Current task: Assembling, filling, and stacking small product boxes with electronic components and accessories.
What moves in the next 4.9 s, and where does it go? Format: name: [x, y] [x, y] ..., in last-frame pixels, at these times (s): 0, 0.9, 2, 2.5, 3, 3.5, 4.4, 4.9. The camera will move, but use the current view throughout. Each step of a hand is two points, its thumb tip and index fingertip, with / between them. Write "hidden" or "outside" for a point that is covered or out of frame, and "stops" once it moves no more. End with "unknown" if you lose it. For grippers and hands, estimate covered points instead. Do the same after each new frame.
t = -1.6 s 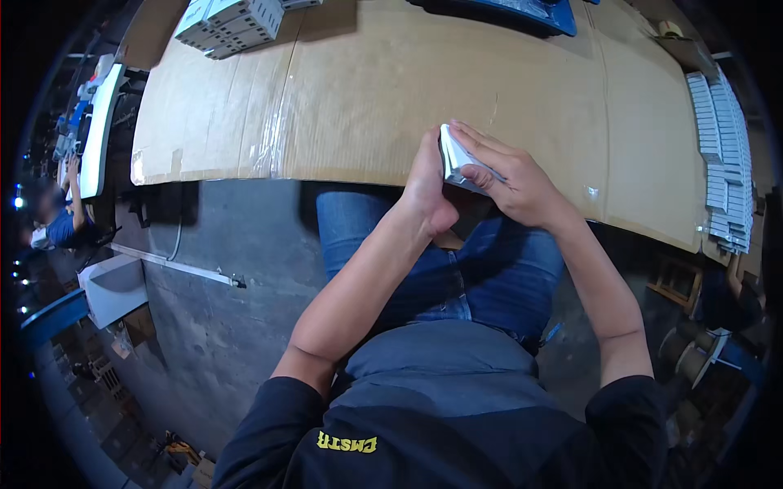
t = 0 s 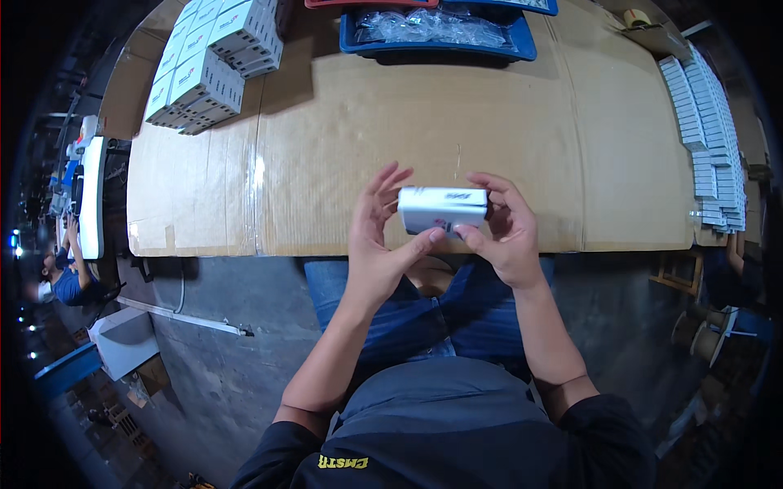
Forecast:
small white plastic terminal box: [443, 209] [443, 235] [451, 233] [443, 230] [440, 237] [442, 230] [438, 212] [482, 213]
left hand: [439, 222]/[400, 166] [436, 260]/[427, 218] [438, 256]/[431, 214] [435, 255]/[427, 213] [444, 261]/[437, 221] [447, 248]/[431, 211] [442, 226]/[428, 199] [469, 235]/[462, 203]
right hand: [461, 224]/[474, 180] [458, 259]/[464, 220] [468, 250]/[473, 208] [467, 241]/[466, 209] [467, 252]/[467, 212] [463, 233]/[468, 208] [495, 201]/[493, 175] [463, 265]/[513, 184]

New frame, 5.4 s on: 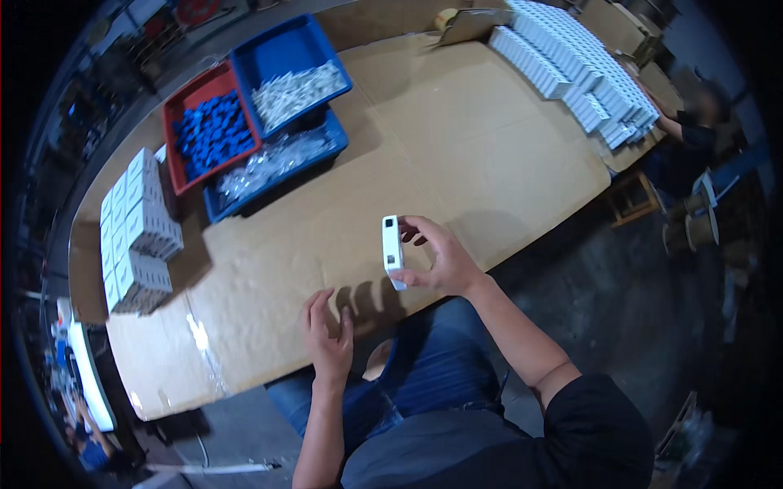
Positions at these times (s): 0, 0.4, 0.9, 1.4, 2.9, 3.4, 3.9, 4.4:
small white plastic terminal box: [394, 251] [536, 128] [572, 102] [571, 98] hidden hidden hidden hidden
left hand: [343, 315]/[331, 293] [354, 302]/[345, 285] [350, 305]/[344, 290] [350, 307]/[343, 291] [231, 329]/[221, 322] [228, 335]/[216, 331] [240, 345]/[225, 337] [240, 347]/[226, 339]
right hand: [397, 285]/[400, 223] [528, 133]/[552, 126] [563, 97]/[588, 101] [557, 93]/[574, 99] [378, 251]/[375, 247] [139, 124]/[137, 125] [145, 158]/[149, 153] [158, 166]/[159, 164]

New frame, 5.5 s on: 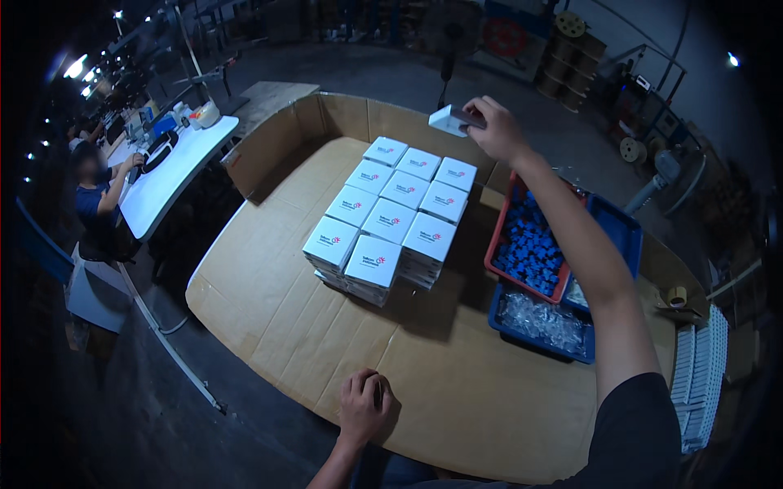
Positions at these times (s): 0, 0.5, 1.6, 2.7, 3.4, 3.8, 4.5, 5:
small white plastic terminal box: [455, 120] [565, 378] outside [509, 472] [505, 475] [498, 471] [485, 482] [498, 476]
left hand: [386, 390]/[381, 379] [380, 377]/[375, 370] outside/[529, 458] [500, 464]/[510, 460] [501, 469]/[513, 475] [482, 461]/[502, 458] [476, 466]/[495, 459] [496, 467]/[507, 458]
right hand: [465, 128]/[466, 114] [557, 398]/[583, 397] outside outside/[520, 462] outside/[514, 463] outside/[507, 462] outside/[495, 470] outside/[507, 462]

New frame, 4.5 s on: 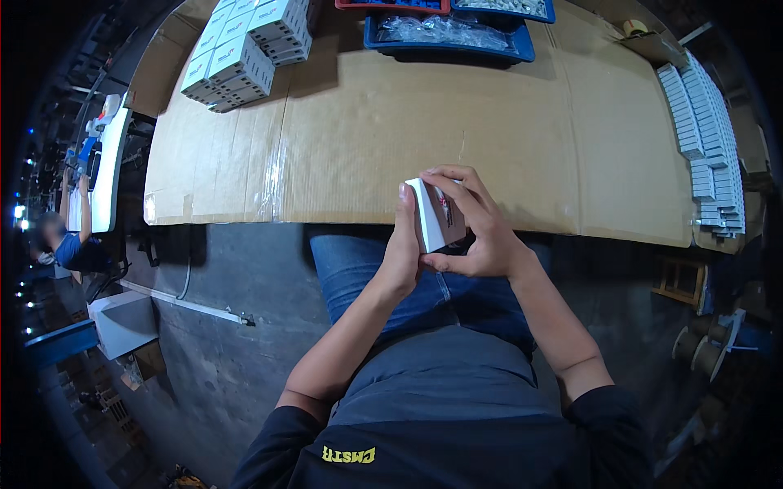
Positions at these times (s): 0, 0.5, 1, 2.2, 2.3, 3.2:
small white plastic terminal box: [436, 214] [447, 197] [445, 192] [433, 187] [427, 186] [419, 188]
left hand: [400, 183]/[448, 188] [427, 176]/[462, 181] [432, 181]/[465, 195] [430, 183]/[435, 167] [420, 180]/[422, 158] [428, 201]/[405, 159]
right hand: [428, 261]/[428, 180] [437, 246]/[443, 166] [447, 229]/[447, 166] [433, 215]/[440, 160] [431, 211]/[443, 163] [440, 215]/[429, 186]

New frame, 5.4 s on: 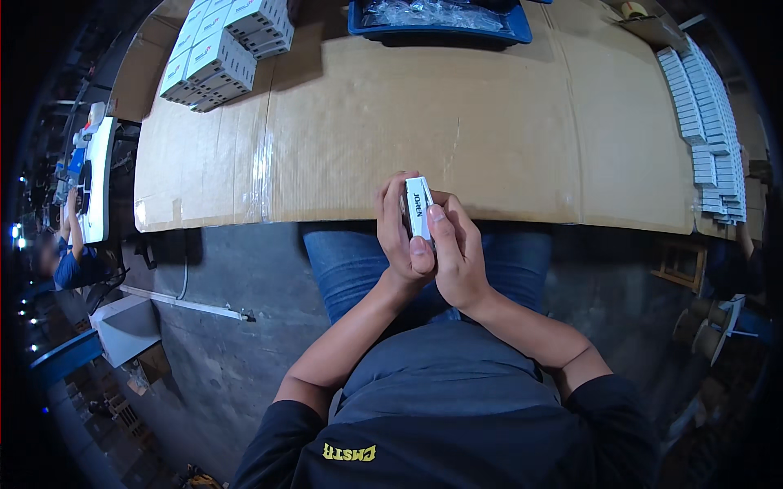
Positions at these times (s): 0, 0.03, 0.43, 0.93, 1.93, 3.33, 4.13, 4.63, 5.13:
small white plastic terminal box: [418, 209] [419, 209] [419, 211] [417, 205] [438, 202] [416, 186] [408, 185] [409, 184] [417, 191]
left hand: [424, 235]/[408, 175] [425, 234]/[408, 175] [426, 238]/[405, 177] [421, 230]/[398, 165] [412, 188]/[454, 197] [403, 178]/[434, 184] [396, 178]/[426, 174] [401, 187]/[388, 146] [401, 196]/[399, 150]
right hand: [435, 212]/[417, 197] [435, 211]/[417, 197] [437, 210]/[416, 206] [438, 204]/[420, 186] [435, 243]/[437, 171] [435, 211]/[431, 176] [435, 207]/[428, 172] [428, 204]/[423, 173] [423, 209]/[427, 171]

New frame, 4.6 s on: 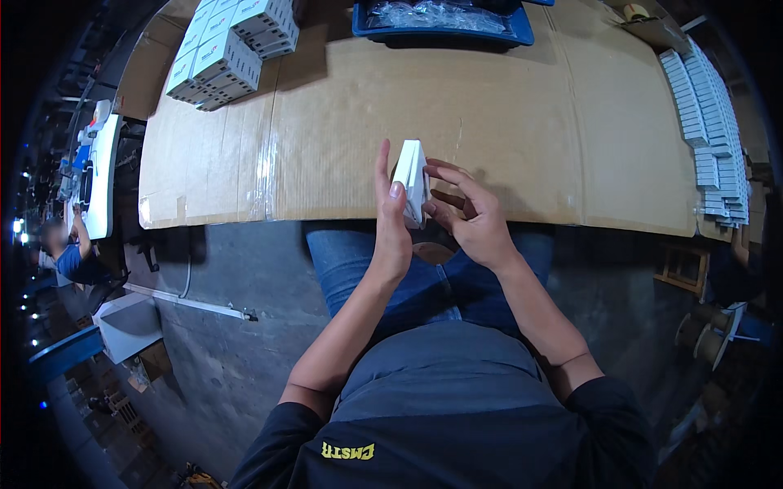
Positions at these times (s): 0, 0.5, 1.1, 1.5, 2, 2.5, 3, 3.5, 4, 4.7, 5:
small white plastic terminal box: [411, 183] [419, 190] [407, 194] [410, 199] [417, 195] [415, 201] [417, 205] [414, 211] [410, 216] [425, 187] [418, 189]
left hand: [403, 186]/[390, 146] [402, 194]/[401, 150] [394, 221]/[386, 153] [395, 225]/[392, 160] [426, 226]/[395, 159] [404, 232]/[404, 168] [408, 228]/[409, 173] [406, 234]/[406, 177] [407, 238]/[401, 182] [434, 217]/[410, 149] [378, 164]/[419, 155]
right hand: [430, 204]/[425, 173] [425, 208]/[429, 171] [422, 232]/[424, 185] [427, 235]/[427, 189] [424, 202]/[423, 176] [413, 214]/[418, 184] [427, 213]/[420, 185] [427, 218]/[418, 188] [423, 222]/[412, 191] [449, 197]/[431, 175] [432, 237]/[442, 169]

